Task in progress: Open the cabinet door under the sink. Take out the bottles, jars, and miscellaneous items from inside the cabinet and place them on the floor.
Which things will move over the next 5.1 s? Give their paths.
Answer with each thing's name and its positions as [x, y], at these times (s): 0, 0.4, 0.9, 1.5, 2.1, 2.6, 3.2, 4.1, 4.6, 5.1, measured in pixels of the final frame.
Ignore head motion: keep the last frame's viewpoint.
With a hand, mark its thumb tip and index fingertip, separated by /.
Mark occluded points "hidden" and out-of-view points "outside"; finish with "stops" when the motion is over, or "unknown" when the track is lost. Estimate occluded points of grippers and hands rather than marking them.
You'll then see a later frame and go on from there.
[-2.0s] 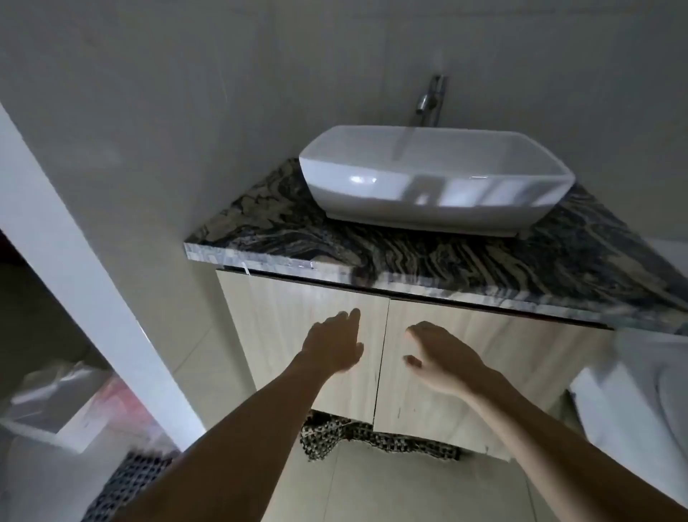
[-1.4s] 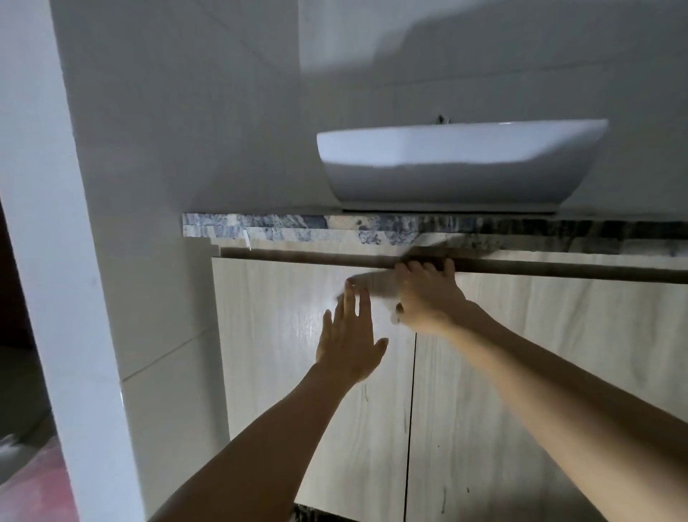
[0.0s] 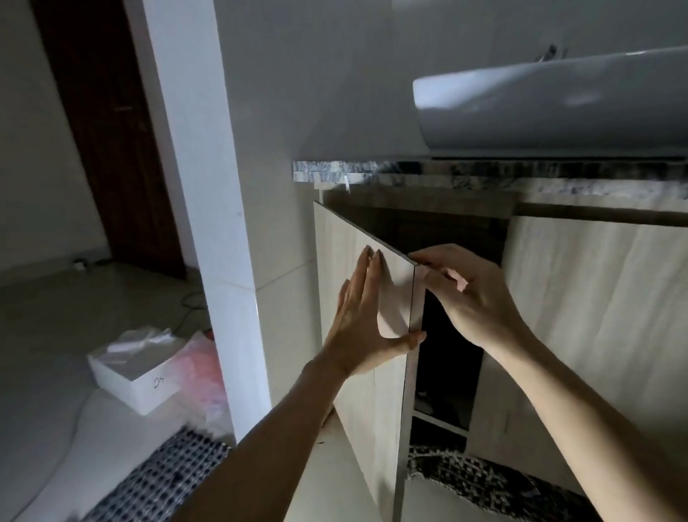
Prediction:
left wooden cabinet door: [368, 350] [299, 357] [271, 349] [292, 298] stops
right wooden cabinet door: [597, 361] [597, 361] [597, 361] [597, 361] [625, 375] [625, 400] outside outside outside outside
left hand: [426, 331]/[375, 247] [283, 327]/[253, 285] [188, 313]/[184, 302] [439, 326]/[423, 290] [523, 302]/[501, 272] [528, 321]/[533, 313] [674, 458]/outside outside [601, 458]/[603, 433] [552, 383]/[553, 379]
right hand: [416, 268]/[406, 257] [249, 272]/[249, 254] [172, 270]/[181, 243] [523, 272]/[535, 237] [558, 282]/[584, 214] [555, 269]/[580, 245] outside unknown

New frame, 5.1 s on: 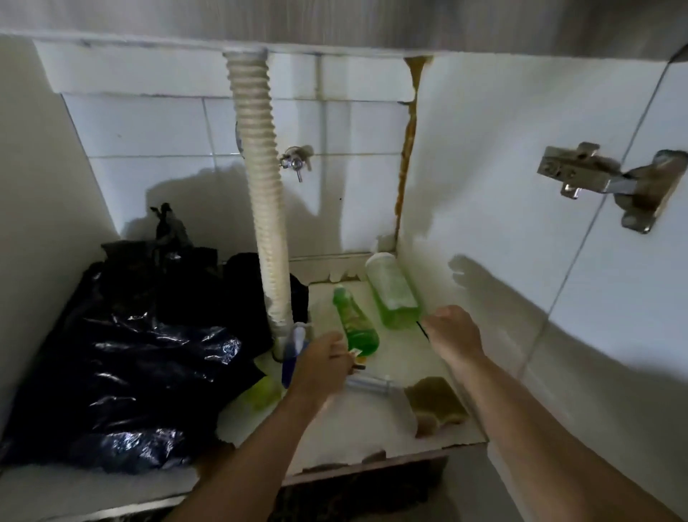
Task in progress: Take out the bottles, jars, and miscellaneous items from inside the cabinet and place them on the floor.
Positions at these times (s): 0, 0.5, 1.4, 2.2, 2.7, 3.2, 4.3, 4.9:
large pump bottle of green soap: [391, 290] [392, 287] [394, 291] [383, 511] outside outside [445, 521] [445, 521]
left hand: [351, 357]/[351, 353] [384, 286]/[380, 291] [380, 274]/[382, 284] outside/[371, 480] outside outside [354, 440]/[352, 443] [337, 336]/[336, 328]
right hand: [421, 320]/[430, 325] [377, 297]/[408, 293] [389, 284]/[389, 300] [357, 476]/[410, 413] outside outside [465, 425]/[457, 432] [358, 331]/[350, 326]

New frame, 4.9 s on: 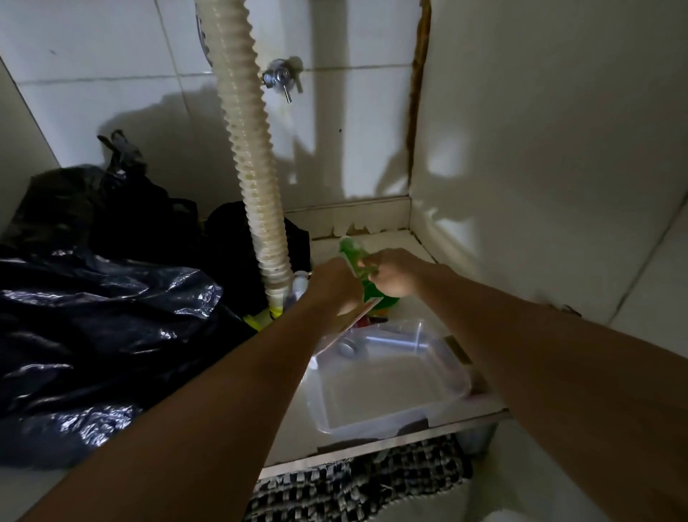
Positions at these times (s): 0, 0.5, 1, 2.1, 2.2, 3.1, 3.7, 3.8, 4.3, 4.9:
slim green bottle with white cap: [365, 274] [394, 273] [421, 286] [465, 243] [474, 254] outside outside outside outside outside
square pale yellow pump bottle: hidden hidden [338, 291] [357, 246] [350, 257] outside outside outside outside outside
left hand: [350, 278]/[347, 271] [354, 271]/[344, 269] [362, 279]/[322, 247] [364, 226]/[351, 234] [347, 253]/[345, 249] outside outside outside outside outside
right hand: [374, 275]/[364, 272] [391, 295]/[406, 255] [426, 312]/[436, 285] [453, 251]/[454, 260] [459, 298]/[452, 280] outside outside outside outside outside

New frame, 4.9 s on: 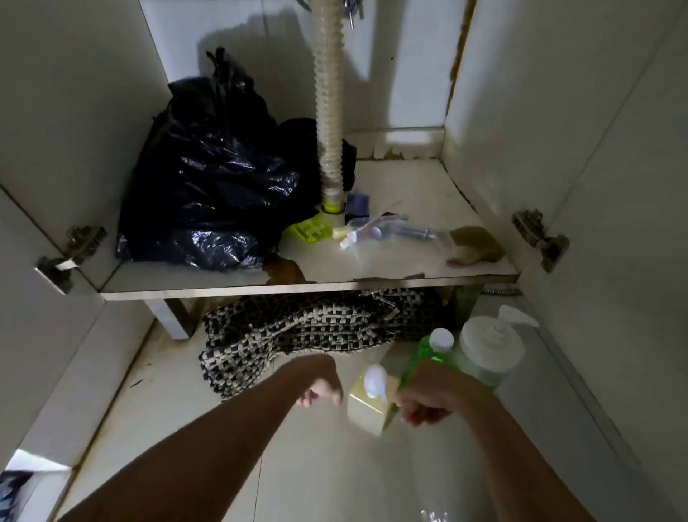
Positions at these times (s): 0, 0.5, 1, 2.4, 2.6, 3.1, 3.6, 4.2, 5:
small yellow-green pump bottle: [310, 229] [310, 229] hidden [297, 299] [300, 331] [266, 387] [278, 381] [296, 380] [294, 385]
small dark blue pump bottle: [357, 207] [357, 207] [357, 214] [369, 299] [352, 341] [311, 400] [317, 382] [333, 375] [332, 372]
left hand: [342, 399]/[320, 393] [317, 235]/[316, 228] [323, 210]/[308, 207] [302, 310]/[316, 297] [308, 324]/[318, 323] [281, 391]/[267, 358] [293, 384]/[275, 352] [314, 400]/[288, 362] [305, 399]/[290, 365]
right hand: [401, 404]/[404, 416] [369, 201]/[375, 209] [342, 202]/[357, 204] [370, 328]/[363, 288] [349, 368]/[346, 323] [305, 413]/[321, 390] [328, 420]/[332, 389] [343, 414]/[349, 396] [343, 382]/[336, 369]

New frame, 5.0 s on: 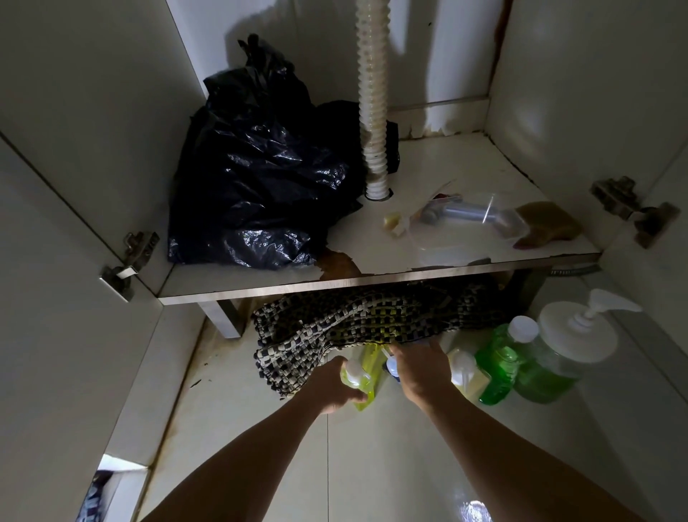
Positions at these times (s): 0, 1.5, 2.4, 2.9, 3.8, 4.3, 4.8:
clear plastic container: [463, 230] [463, 230] [475, 232] [484, 242] outside outside outside
brown and pink sponge: [547, 224] hidden [532, 227] [533, 240] [593, 358] [554, 437] [576, 463]
left hand: [368, 396]/[346, 360] [402, 258]/[402, 243] [438, 231]/[442, 241] [437, 239]/[440, 241] [530, 475]/[522, 481] outside/[453, 515] [480, 475]/[484, 462]
right hand: [406, 376]/[397, 364] [496, 217]/[492, 211] [543, 232]/[549, 221] [563, 229]/[559, 235] [643, 346]/[670, 357] [591, 437]/[598, 440] [556, 445]/[569, 449]

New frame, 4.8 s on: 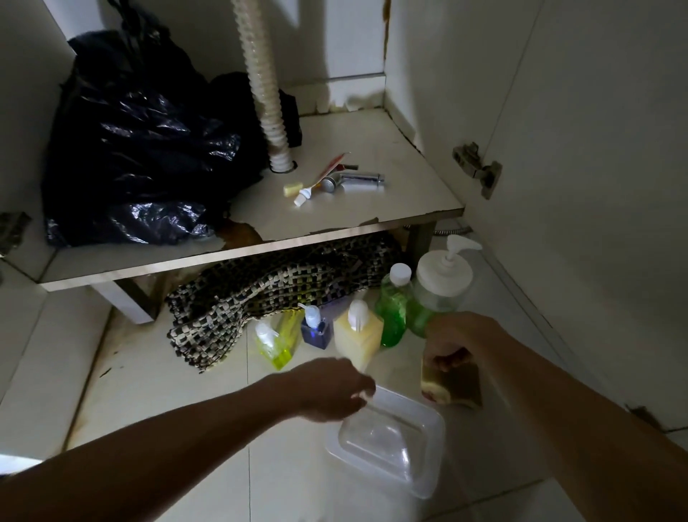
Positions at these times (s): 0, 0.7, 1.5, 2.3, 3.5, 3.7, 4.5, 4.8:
clear plastic container: [387, 439] hidden hidden [396, 450] stops
toothpaste tube and orange toothbrush: [319, 180] [319, 180] [315, 175] [256, 275] [313, 430] [319, 435] [300, 421] [300, 421]
chrome bidet sprayer head: [354, 180] [354, 180] [354, 173] [339, 248] [342, 396] [342, 398] [345, 393] [345, 393]
left hand: [367, 396]/[374, 388] [311, 177]/[301, 169] [296, 184]/[299, 182] [267, 286]/[253, 290] [311, 448]/[299, 438] [325, 449]/[305, 436] [288, 397]/[269, 392] [196, 230]/[189, 236]
right hand: [429, 364]/[437, 364] [378, 181]/[374, 181] [364, 173]/[373, 172] [352, 240]/[373, 263] [363, 397]/[363, 381] [384, 419]/[368, 400] [307, 373]/[311, 369] [263, 277]/[268, 278]

